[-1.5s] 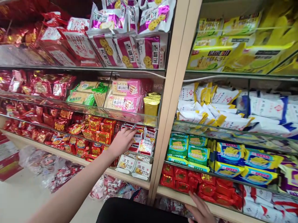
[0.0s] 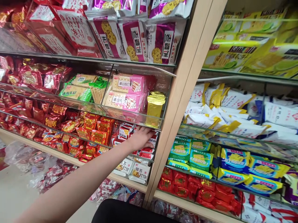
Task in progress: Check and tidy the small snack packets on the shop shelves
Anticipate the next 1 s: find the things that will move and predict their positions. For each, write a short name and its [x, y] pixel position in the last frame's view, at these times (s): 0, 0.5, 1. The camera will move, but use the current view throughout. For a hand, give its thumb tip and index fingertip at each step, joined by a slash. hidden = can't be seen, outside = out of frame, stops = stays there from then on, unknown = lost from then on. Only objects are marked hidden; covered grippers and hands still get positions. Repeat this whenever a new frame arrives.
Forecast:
left hand: [153, 146]/[154, 134] [143, 140]/[149, 130] [132, 138]/[137, 130]

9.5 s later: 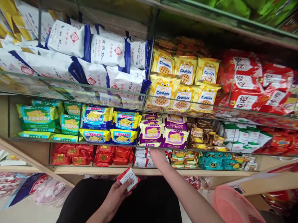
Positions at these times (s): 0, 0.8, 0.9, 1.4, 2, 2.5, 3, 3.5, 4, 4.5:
small white snack packet with red edges: [129, 179] [140, 176] [140, 177] [137, 184] [138, 190] hidden hidden hidden hidden hidden
left hand: [132, 178]/[134, 178] [133, 168]/[143, 166] [132, 168]/[143, 167] [136, 177]/[140, 176] [141, 185]/[141, 176] [132, 183]/[130, 180] [133, 193]/[133, 190] [140, 181]/[140, 179] [141, 183]/[140, 181] [139, 186]/[138, 182]
right hand: [154, 151]/[150, 152] [141, 177]/[145, 166] [142, 176]/[145, 167] [139, 186]/[140, 173] [136, 195]/[138, 181] [141, 150]/[144, 146] unknown

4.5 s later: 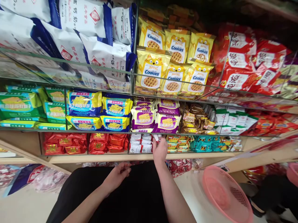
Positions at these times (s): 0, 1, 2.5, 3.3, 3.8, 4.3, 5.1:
small white snack packet with red edges: [157, 138] [125, 165] [125, 169] [129, 159] [128, 164] [127, 163] [131, 160]
small white snack packet with red edges: hidden hidden hidden [135, 165] [152, 138] hidden hidden
left hand: [133, 168]/[132, 166] [125, 163]/[127, 162] [127, 168]/[126, 165] [129, 158]/[131, 158] [130, 163]/[128, 161] [130, 163]/[127, 159] [131, 160]/[129, 157]
right hand: [155, 138]/[158, 138] [147, 133]/[148, 133] unknown

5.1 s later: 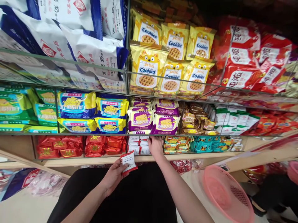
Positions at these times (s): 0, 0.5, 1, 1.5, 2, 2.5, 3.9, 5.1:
small white snack packet with red edges: [129, 163] [131, 160] [141, 167] [161, 144] hidden hidden hidden hidden
left hand: [129, 163]/[127, 160] [131, 164]/[130, 158] [140, 168]/[139, 161] [141, 166]/[139, 163] [137, 174]/[135, 172] [136, 176]/[134, 174] [137, 155]/[138, 142] [92, 175]/[92, 161]
right hand: [149, 139]/[149, 138] [150, 147]/[149, 142] [144, 170]/[143, 163] [162, 147]/[162, 141] [159, 136]/[159, 135] [155, 137]/[152, 135] [145, 152]/[151, 141] [129, 185]/[118, 172]

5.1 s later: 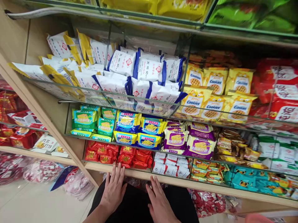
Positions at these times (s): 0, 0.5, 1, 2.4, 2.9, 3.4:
small brown and gold snack packet: hidden hidden hidden hidden [222, 137] [216, 166]
left hand: [123, 182]/[126, 168] [134, 171]/[139, 160] [158, 163]/[173, 159] [201, 164]/[213, 151] unknown

